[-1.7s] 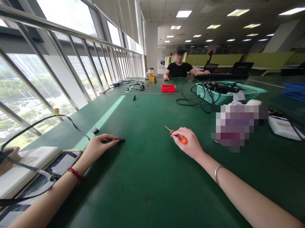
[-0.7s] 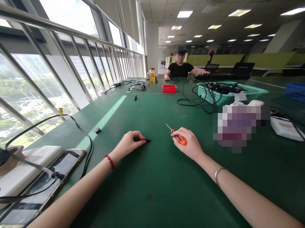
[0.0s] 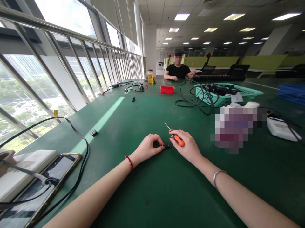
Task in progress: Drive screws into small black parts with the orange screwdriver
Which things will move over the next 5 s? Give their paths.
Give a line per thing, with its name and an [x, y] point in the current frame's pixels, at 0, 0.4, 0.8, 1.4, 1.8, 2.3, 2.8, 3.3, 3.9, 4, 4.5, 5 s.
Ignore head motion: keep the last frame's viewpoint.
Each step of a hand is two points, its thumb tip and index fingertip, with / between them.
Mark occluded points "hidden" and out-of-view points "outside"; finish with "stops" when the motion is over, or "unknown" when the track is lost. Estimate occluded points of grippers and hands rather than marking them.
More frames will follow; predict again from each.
orange and black screwdriver: [176, 137] [181, 134] [183, 124] [184, 121] [190, 122] [187, 126] [185, 126] [186, 125] [185, 126] [185, 126] [185, 129] [171, 120]
small black part: [162, 146] [159, 142] [161, 141] [166, 141] [167, 140] [168, 140] [166, 140] stops
left hand: [164, 148]/[162, 148] [161, 144]/[160, 144] [163, 144]/[162, 144] [168, 143]/[167, 143] [169, 142]/[168, 142] [168, 143]/[168, 142] [168, 142]/[167, 142] [168, 142]/[167, 141] [168, 142]/[167, 142] [168, 142]/[167, 142] [168, 142]/[167, 142] [166, 142]/[165, 141]
right hand: [173, 140]/[170, 136] [176, 136]/[176, 134] [177, 127]/[180, 124] [178, 120]/[183, 122] [184, 120]/[189, 123] [180, 125]/[185, 127] [179, 125]/[184, 127] [180, 125]/[184, 127] [180, 125]/[184, 127] [179, 125]/[184, 127] [181, 124]/[183, 129] [165, 119]/[173, 120]

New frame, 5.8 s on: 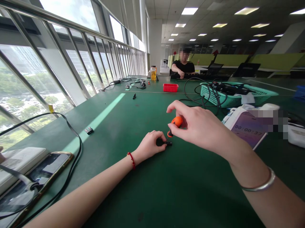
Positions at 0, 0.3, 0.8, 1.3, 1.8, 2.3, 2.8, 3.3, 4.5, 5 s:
right hand: [171, 125]/[170, 119] [166, 125]/[172, 129] [168, 120]/[172, 126] [172, 121]/[173, 118] [172, 121]/[172, 119] [173, 124]/[169, 116] [171, 125]/[171, 116] [170, 124]/[171, 122] [181, 122]/[182, 132] [180, 122]/[183, 132]

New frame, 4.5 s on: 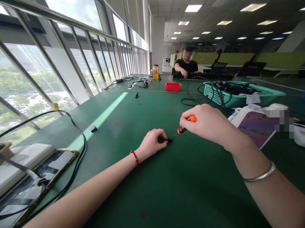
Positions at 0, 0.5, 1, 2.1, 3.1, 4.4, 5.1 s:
orange and black screwdriver: [184, 126] [184, 126] [182, 123] [198, 147] [194, 151] [192, 152] [193, 156]
right hand: [185, 121]/[186, 131] [185, 121]/[187, 131] [175, 116]/[183, 123] [200, 151]/[201, 141] [197, 158]/[203, 144] [199, 160]/[202, 143] [197, 160]/[197, 150]

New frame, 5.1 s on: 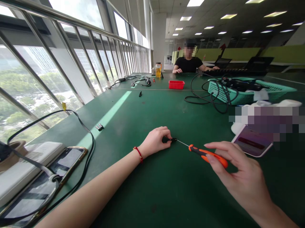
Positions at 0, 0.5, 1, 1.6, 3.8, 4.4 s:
orange and black screwdriver: [203, 153] [200, 154] [199, 151] [199, 155] hidden [228, 158]
right hand: [208, 157]/[207, 147] [204, 159]/[202, 147] [205, 159]/[204, 146] [201, 159]/[201, 148] unknown

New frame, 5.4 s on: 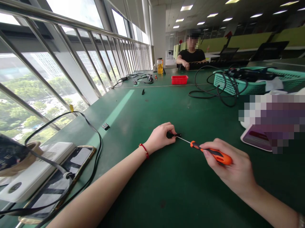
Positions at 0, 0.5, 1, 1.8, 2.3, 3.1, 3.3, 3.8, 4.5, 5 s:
orange and black screwdriver: [206, 149] [205, 150] [205, 150] [203, 147] [204, 146] [202, 148] [202, 155] [201, 152] stops
right hand: [205, 152]/[202, 152] [205, 152]/[202, 153] [207, 153]/[201, 150] [207, 154]/[211, 143] [206, 152]/[212, 141] [205, 154]/[207, 142] [202, 156]/[199, 150] [200, 157]/[201, 147] [201, 158]/[196, 151] [205, 160]/[200, 150]

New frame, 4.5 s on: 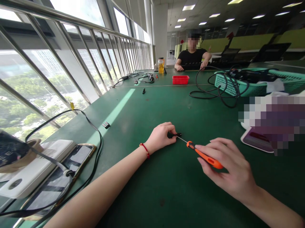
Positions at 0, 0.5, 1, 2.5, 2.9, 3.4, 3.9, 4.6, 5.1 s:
orange and black screwdriver: [200, 152] [200, 152] [202, 154] [212, 146] [209, 150] [209, 150] [208, 151] [205, 148] [209, 153]
right hand: [202, 158]/[197, 150] [206, 160]/[201, 150] [202, 158]/[197, 147] [210, 149]/[212, 141] [208, 153]/[210, 143] [208, 153]/[209, 144] [206, 153]/[209, 147] [206, 154]/[208, 144] [205, 153]/[206, 145]

